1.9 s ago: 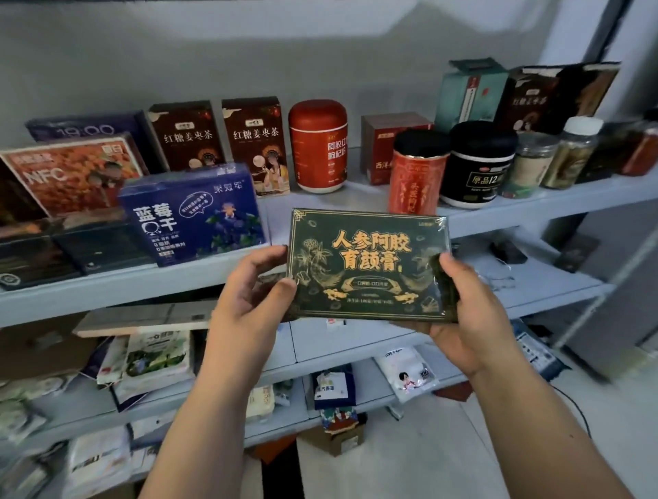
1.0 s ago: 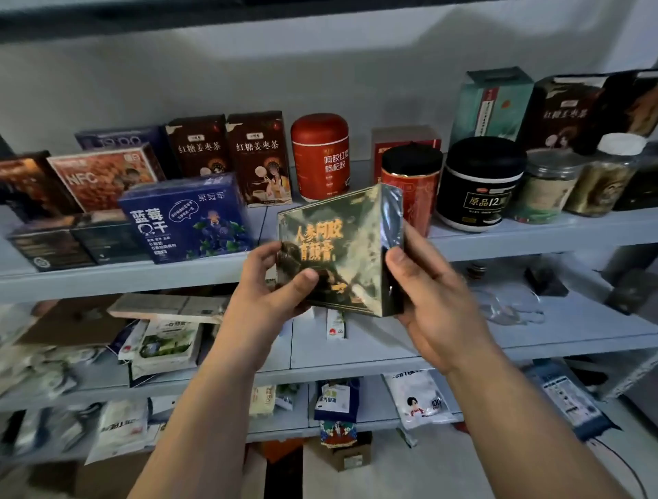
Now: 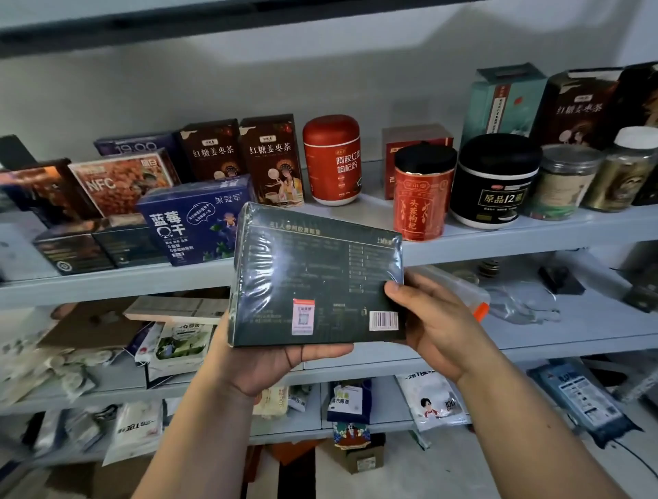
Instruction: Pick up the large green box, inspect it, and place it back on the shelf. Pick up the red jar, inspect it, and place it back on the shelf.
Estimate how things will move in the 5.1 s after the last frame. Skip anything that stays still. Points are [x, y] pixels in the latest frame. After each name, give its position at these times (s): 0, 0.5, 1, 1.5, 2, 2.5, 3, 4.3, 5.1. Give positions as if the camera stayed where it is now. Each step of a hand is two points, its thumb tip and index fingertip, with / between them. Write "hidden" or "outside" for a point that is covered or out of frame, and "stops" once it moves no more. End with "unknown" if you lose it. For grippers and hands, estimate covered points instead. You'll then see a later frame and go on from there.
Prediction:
large green box with gold lettering: [317, 276] [342, 280] [350, 270] [345, 283] [345, 280] [333, 285] [339, 283] [316, 226] [298, 210]
left hand: [285, 274]/[334, 274] [260, 278]/[284, 272] [265, 290]/[279, 265] [264, 279]/[283, 282] [264, 287]/[279, 273] [312, 300]/[298, 268] [333, 303]/[336, 288] [270, 261]/[257, 223] [304, 279]/[286, 216]
right hand: [387, 289]/[370, 276] [402, 286]/[397, 263] [400, 291]/[405, 253] [401, 268]/[397, 275] [399, 272]/[393, 267] [379, 278]/[364, 254] [343, 294]/[352, 258] [321, 235]/[313, 166] [300, 210]/[292, 148]

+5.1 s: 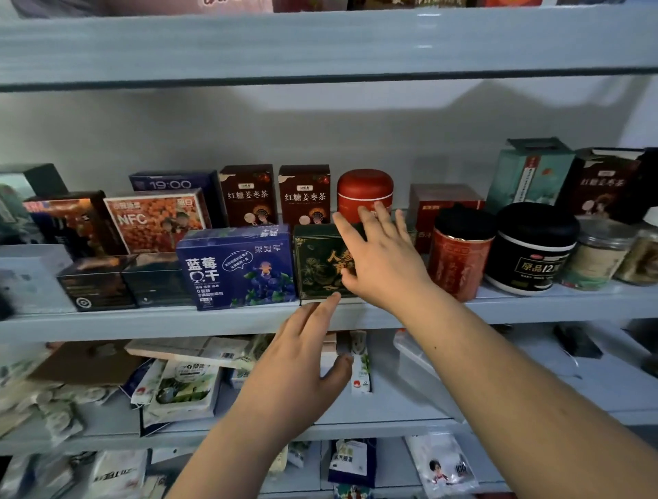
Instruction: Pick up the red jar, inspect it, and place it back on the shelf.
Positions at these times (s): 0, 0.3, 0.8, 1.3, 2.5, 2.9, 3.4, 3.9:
large green box with gold lettering: [334, 262] [348, 260] stops
shiny red jar: [460, 260] [460, 260] [493, 257] [491, 253] [480, 240] [485, 240] [493, 240] [502, 242]
flat black lid of red jar: [466, 222] [469, 222] [474, 221] [468, 220] [467, 203] [469, 203] [471, 203] [483, 204]
left hand: [351, 345]/[337, 278] [419, 349]/[403, 279] [495, 293]/[461, 222] [509, 274]/[450, 221] [461, 246]/[456, 235] [465, 244]/[456, 237] [462, 245]/[459, 239] [487, 253]/[461, 234]
right hand: [339, 264]/[337, 204] [436, 250]/[441, 198] [519, 261]/[514, 232] [561, 258]/[551, 230] [494, 258]/[500, 219] [498, 263]/[501, 218] [512, 243]/[516, 211] [516, 250]/[516, 209]

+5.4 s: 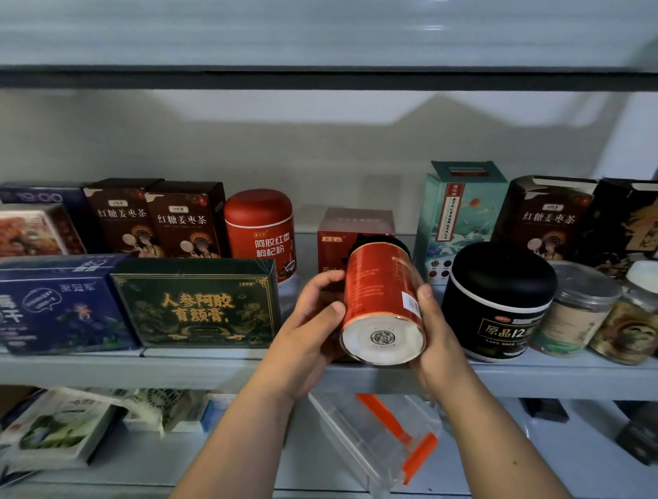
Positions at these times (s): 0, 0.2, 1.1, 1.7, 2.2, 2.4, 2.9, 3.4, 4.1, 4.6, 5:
shiny red jar: [382, 299] [381, 301] [374, 306] [334, 396] [320, 397] [305, 425] [297, 411] [289, 414] [313, 411] [305, 423] [309, 412]
flat black lid of red jar: [379, 242] [377, 245] [403, 260] [372, 358] [381, 376] [358, 427] [349, 416] [341, 417] [384, 413] [407, 417] [378, 459]
left hand: [352, 308]/[352, 277] [344, 301]/[349, 281] [327, 290]/[345, 272] [307, 358]/[346, 345] [282, 380]/[296, 350] [282, 378]/[314, 363] [254, 379]/[271, 353] [249, 386]/[268, 358] [267, 388]/[317, 396] [274, 404]/[326, 406] [255, 381]/[300, 368]
right hand: [410, 282]/[394, 263] [416, 281]/[378, 279] [373, 331]/[401, 268] [353, 444]/[382, 319] [348, 390]/[360, 326] [314, 470]/[309, 365] [338, 466]/[351, 321] [323, 465]/[339, 335] [362, 430]/[355, 336] [427, 393]/[384, 316] [353, 471]/[359, 364]

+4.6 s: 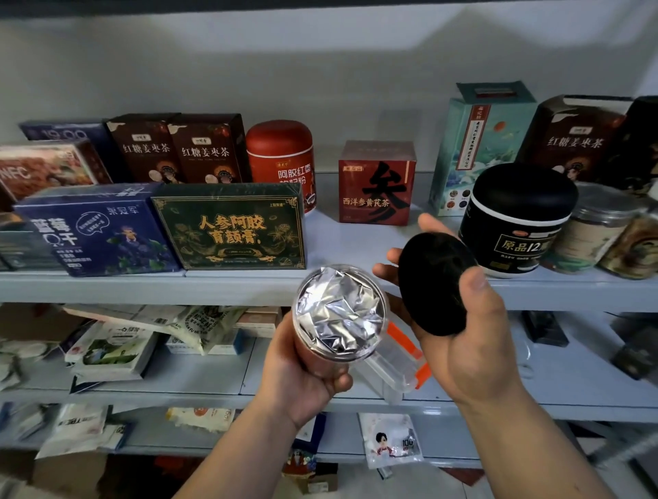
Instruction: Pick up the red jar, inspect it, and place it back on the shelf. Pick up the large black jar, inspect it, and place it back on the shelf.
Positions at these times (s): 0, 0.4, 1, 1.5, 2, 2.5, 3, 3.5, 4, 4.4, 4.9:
shiny red jar: [337, 321] [341, 311] [342, 306] [338, 304] [343, 307] [365, 293] [371, 243] [355, 228] [347, 228] stops
large black jar with white base: [511, 230] [511, 230] [511, 230] [511, 230] [511, 230] [511, 230] [511, 230] [511, 230] [511, 230] [511, 229] [489, 213]
flat black lid of red jar: [438, 284] [417, 304] [413, 309] [406, 301] [406, 308] [434, 269] [380, 184] [353, 183] stops
large domed black lid: [524, 192] [524, 192] [524, 192] [524, 192] [524, 192] [524, 192] [524, 192] [524, 192] [524, 192] [524, 182] [495, 161]
left hand: [308, 309]/[354, 312] [292, 286]/[329, 281] [284, 271]/[318, 258] [279, 272]/[303, 253] [286, 271]/[318, 264] [331, 285]/[335, 263] [361, 308]/[353, 281] [337, 313]/[344, 278] [495, 273]/[454, 214] [521, 244]/[460, 193] [454, 203]/[444, 202]
right hand: [457, 260]/[412, 220] [389, 332]/[395, 248] [385, 325]/[391, 257] [380, 309]/[379, 257] [386, 322]/[385, 247] [413, 287]/[417, 242] [365, 246]/[388, 199] [354, 258]/[381, 203] [520, 297]/[539, 247] [533, 293]/[541, 240] [474, 266]/[516, 187]

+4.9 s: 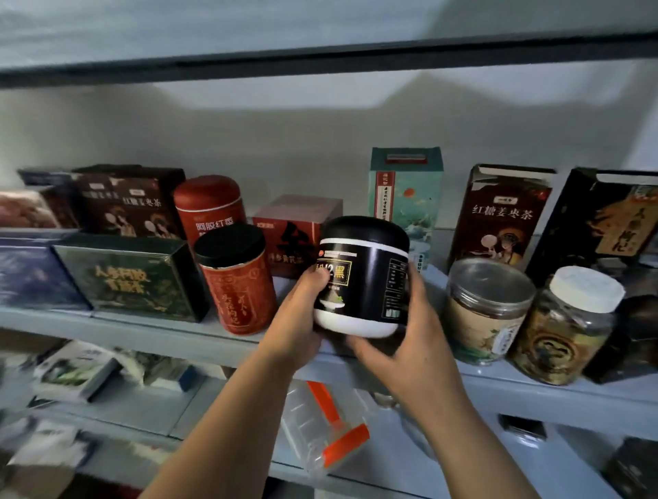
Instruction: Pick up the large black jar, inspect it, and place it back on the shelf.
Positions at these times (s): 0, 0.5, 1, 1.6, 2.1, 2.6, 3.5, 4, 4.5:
large black jar with white base: [361, 286] [354, 288] [347, 287] [358, 273] [345, 285] [353, 286] [365, 280] [368, 280] [350, 280]
large domed black lid: [364, 233] [358, 235] [350, 232] [355, 219] [334, 233] [344, 235] [357, 224] [357, 225] [357, 230]
left hand: [329, 271]/[344, 266] [315, 257]/[352, 260] [320, 257]/[349, 265] [321, 264]/[344, 261] [321, 266]/[351, 267] [334, 274]/[347, 265] [320, 275]/[337, 277] [325, 268]/[351, 277] [315, 263]/[355, 276]
right hand: [343, 342]/[401, 260] [349, 341]/[413, 250] [345, 340]/[374, 275] [355, 321]/[406, 256] [336, 343]/[387, 258] [352, 324]/[393, 255] [362, 326]/[399, 264] [364, 317]/[396, 261] [349, 341]/[404, 261]

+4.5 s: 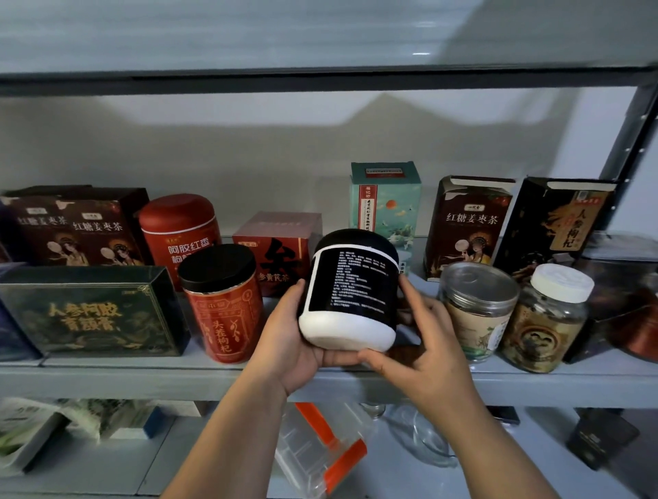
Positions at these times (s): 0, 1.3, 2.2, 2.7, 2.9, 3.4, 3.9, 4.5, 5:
large black jar with white base: [352, 294] [355, 377] [296, 386] [291, 375] [288, 373] [289, 383] [265, 388] [276, 373] [274, 384]
large domed black lid: [357, 244] [370, 319] [362, 378] [359, 368] [358, 365] [367, 374] [388, 378] [402, 380] [387, 386]
left hand: [310, 280]/[351, 289] [308, 345]/[363, 332] [272, 365]/[305, 326] [265, 389]/[263, 317] [262, 388]/[261, 318] [273, 390]/[264, 317] [220, 363]/[269, 351] [211, 370]/[277, 348] [230, 376]/[255, 325]
right hand: [356, 356]/[404, 270] [353, 402]/[385, 286] [346, 437]/[330, 314] [367, 375]/[357, 293] [367, 397]/[344, 317] [330, 422]/[337, 305] [388, 369]/[372, 289] [415, 363]/[387, 289] [344, 433]/[357, 310]

